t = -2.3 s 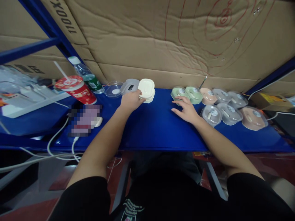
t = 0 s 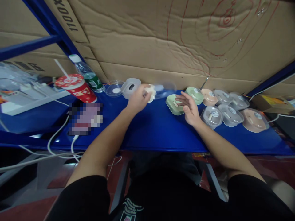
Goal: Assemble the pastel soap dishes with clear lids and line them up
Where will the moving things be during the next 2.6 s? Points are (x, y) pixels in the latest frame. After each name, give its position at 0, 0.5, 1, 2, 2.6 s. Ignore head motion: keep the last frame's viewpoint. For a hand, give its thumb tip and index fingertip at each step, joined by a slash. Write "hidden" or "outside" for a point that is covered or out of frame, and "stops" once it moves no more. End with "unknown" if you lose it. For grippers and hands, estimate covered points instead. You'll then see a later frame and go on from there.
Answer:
clear soap dish lid: (164, 90) (108, 75) (111, 78) (117, 86) (117, 86)
pastel green soap dish: (175, 104) (176, 105) (176, 104) (174, 103) (168, 101)
left hand: (148, 93)/(148, 88) (104, 79)/(108, 83) unknown
right hand: (182, 107)/(177, 92) (174, 109)/(174, 97) (174, 108)/(174, 98) (172, 112)/(176, 97) (170, 115)/(173, 94)

